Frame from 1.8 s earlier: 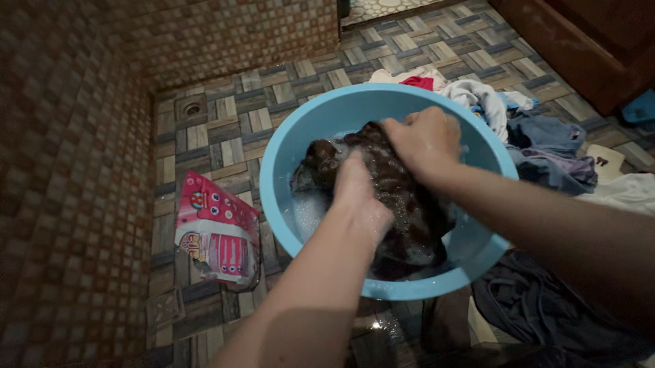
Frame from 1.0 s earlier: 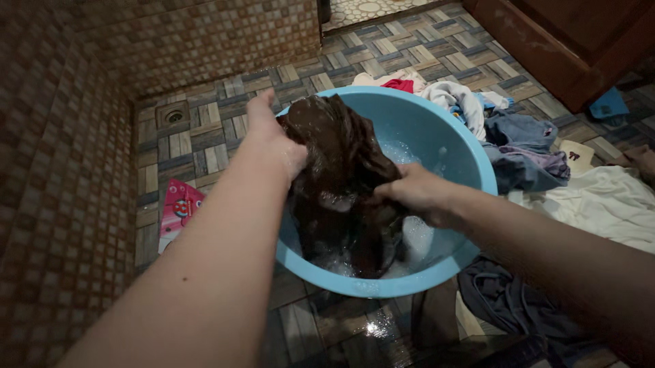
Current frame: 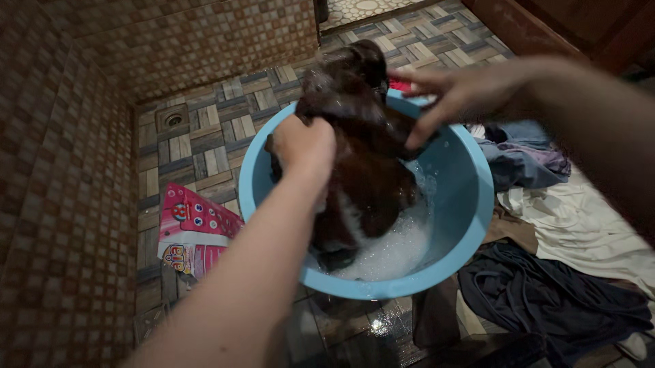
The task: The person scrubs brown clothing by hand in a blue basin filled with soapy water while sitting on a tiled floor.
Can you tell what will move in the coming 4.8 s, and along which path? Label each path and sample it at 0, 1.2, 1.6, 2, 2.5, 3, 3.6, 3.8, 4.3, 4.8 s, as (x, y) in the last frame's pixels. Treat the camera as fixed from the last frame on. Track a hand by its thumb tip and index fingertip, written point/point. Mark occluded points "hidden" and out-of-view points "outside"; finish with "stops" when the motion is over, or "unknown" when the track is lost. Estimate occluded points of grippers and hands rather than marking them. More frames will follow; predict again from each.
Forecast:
wet brown garment: (356, 164) (354, 212) (369, 258) (370, 275) (369, 233) (392, 168) (421, 190) (402, 233) (388, 217) (399, 192)
left hand: (316, 121)/(306, 120) (352, 214)/(314, 190) (352, 250)/(332, 229) (353, 252)/(338, 236) (346, 196)/(333, 183) (349, 105)/(349, 128) (411, 108)/(422, 120) (409, 124)/(415, 126) (408, 122)/(410, 128) (394, 105)/(403, 115)
right hand: (410, 134)/(391, 70) (357, 223)/(371, 177) (371, 236)/(377, 221) (369, 228)/(374, 221) (399, 199)/(398, 207) (450, 108)/(454, 118) (375, 97)/(378, 116) (366, 136)/(367, 142) (366, 124)/(372, 143) (397, 118)/(407, 144)

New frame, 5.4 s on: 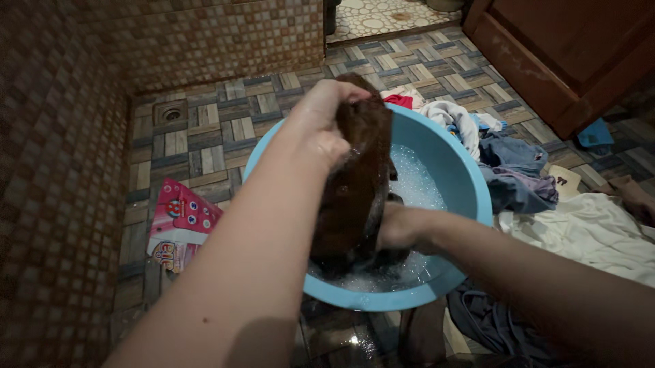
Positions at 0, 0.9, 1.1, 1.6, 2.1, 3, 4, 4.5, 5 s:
wet brown garment: (353, 179) (406, 137) (392, 177) (343, 178) (355, 169) (341, 193) (377, 170) (341, 214) (379, 195)
left hand: (366, 86)/(366, 88) (433, 92)/(357, 73) (432, 143)/(346, 87) (297, 143)/(332, 143) (310, 121)/(345, 122) (320, 181)/(306, 176) (313, 160)/(288, 145) (402, 199)/(380, 128) (341, 143)/(339, 146)
right hand: (357, 255)/(333, 228) (468, 21)/(471, 19) (408, 82)/(391, 54) (423, 165)/(398, 135) (398, 185)/(391, 181) (361, 194)/(349, 194) (449, 119)/(444, 118) (423, 133)/(413, 126) (443, 149)/(450, 144)

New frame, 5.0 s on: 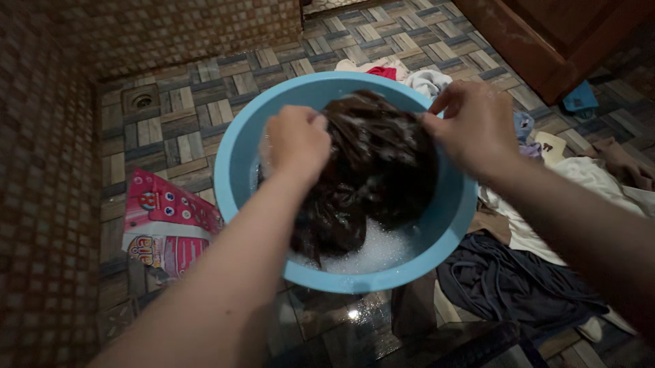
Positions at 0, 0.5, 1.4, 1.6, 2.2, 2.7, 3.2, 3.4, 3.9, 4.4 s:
wet brown garment: (363, 174) (329, 167) (339, 200) (337, 221) (335, 260) (323, 257) (353, 212) (357, 176) (307, 210) (331, 211)
left hand: (320, 121)/(319, 124) (323, 88)/(320, 101) (361, 242)/(314, 224) (358, 240)/(324, 226) (342, 248)/(319, 238) (326, 241)/(310, 234) (329, 200)/(322, 200) (339, 161)/(340, 164) (294, 151)/(296, 150) (325, 245)/(323, 241)
right hand: (428, 120)/(436, 115) (357, 185)/(370, 134) (384, 223)/(377, 201) (385, 230)/(380, 212) (390, 250)/(391, 239) (364, 224)/(370, 218) (382, 184)/(388, 188) (379, 115)/(385, 118) (312, 218)/(322, 200) (343, 232)/(333, 194)

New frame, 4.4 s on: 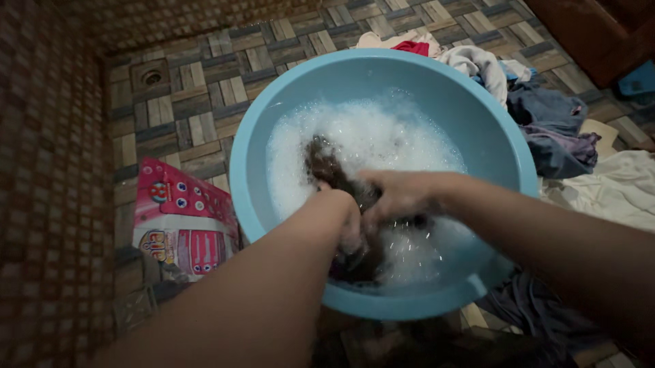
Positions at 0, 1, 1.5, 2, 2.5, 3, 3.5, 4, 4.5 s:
wet brown garment: (353, 204) (419, 253) (362, 216) (373, 195) (366, 228) (397, 241) (395, 231) (374, 210) (397, 98)
left hand: (346, 242)/(342, 236) (347, 223)/(338, 211) (383, 176)/(368, 167) (383, 165)/(378, 164) (375, 206)/(359, 161) (378, 248)/(366, 215) (370, 246)/(358, 214) (361, 223)/(347, 182) (455, 42)/outside
right hand: (368, 230)/(356, 185) (380, 219)/(376, 217) (374, 246)/(382, 219) (395, 125)/(396, 96) (406, 254)/(397, 262) (414, 210)/(411, 167) (401, 198)/(393, 166) (416, 190)/(413, 152) (453, 136)/(422, 51)

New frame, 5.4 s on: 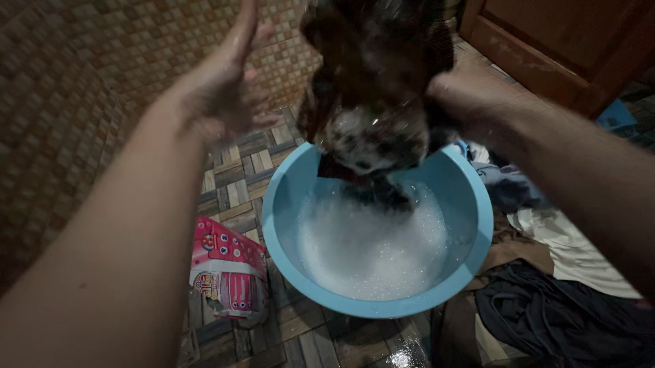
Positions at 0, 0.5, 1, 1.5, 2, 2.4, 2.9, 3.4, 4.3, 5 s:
wet brown garment: (374, 87) (364, 80) (339, 75) (278, 77) (308, 95) hidden hidden hidden hidden hidden
wet brown garment with pale pocket lining: (377, 194) (377, 194) (377, 194) (377, 194) (377, 194) (377, 194) (377, 194) (370, 222) (353, 208) (373, 148)
left hand: (248, 10)/(277, 33) (295, 73)/(356, 90) (306, 68)/(338, 51) (252, 58)/(283, 43) (281, 87)/(299, 84) (282, 125)/(269, 116) (393, 260)/(398, 198) (374, 262)/(372, 253) (320, 167)/(318, 163) (366, 220)/(351, 158)
right hand: (400, 89)/(401, 59) (394, 52)/(374, 55) (361, 56)/(364, 73) (415, 161)/(424, 137) (420, 209)/(416, 150) (413, 209)/(412, 154) (426, 211)/(421, 154) (423, 210)/(421, 162) (388, 213)/(391, 213) (403, 74)/(411, 67)

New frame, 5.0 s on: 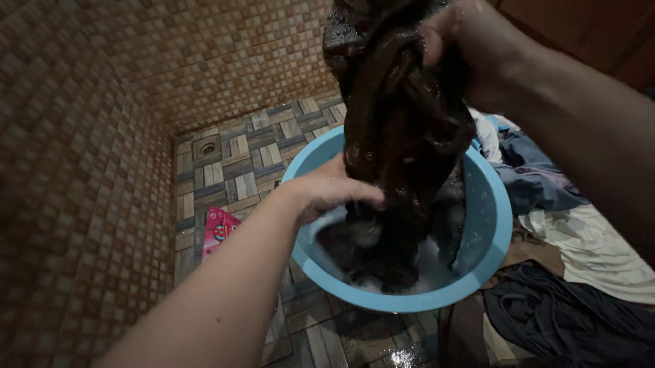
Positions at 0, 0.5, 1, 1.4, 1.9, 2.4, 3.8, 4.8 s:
wet brown garment with pale pocket lining: (399, 138) (428, 156) (423, 161) (384, 175) (386, 203) (376, 183) (363, 181) (371, 191)
left hand: (383, 211)/(369, 150) (370, 178)/(371, 168) (358, 196)/(360, 182) (346, 140)/(320, 141) (362, 105)/(365, 116) (306, 91)/(304, 94) (296, 122)/(308, 129) (338, 148)/(347, 150)
right hand: (431, 66)/(440, 60) (471, 71)/(478, 66) (465, 106)/(453, 94) (474, 142)/(457, 137) (350, 198)/(364, 168) (399, 154)/(388, 153) (403, 152)/(406, 151) (469, 136)/(470, 132)

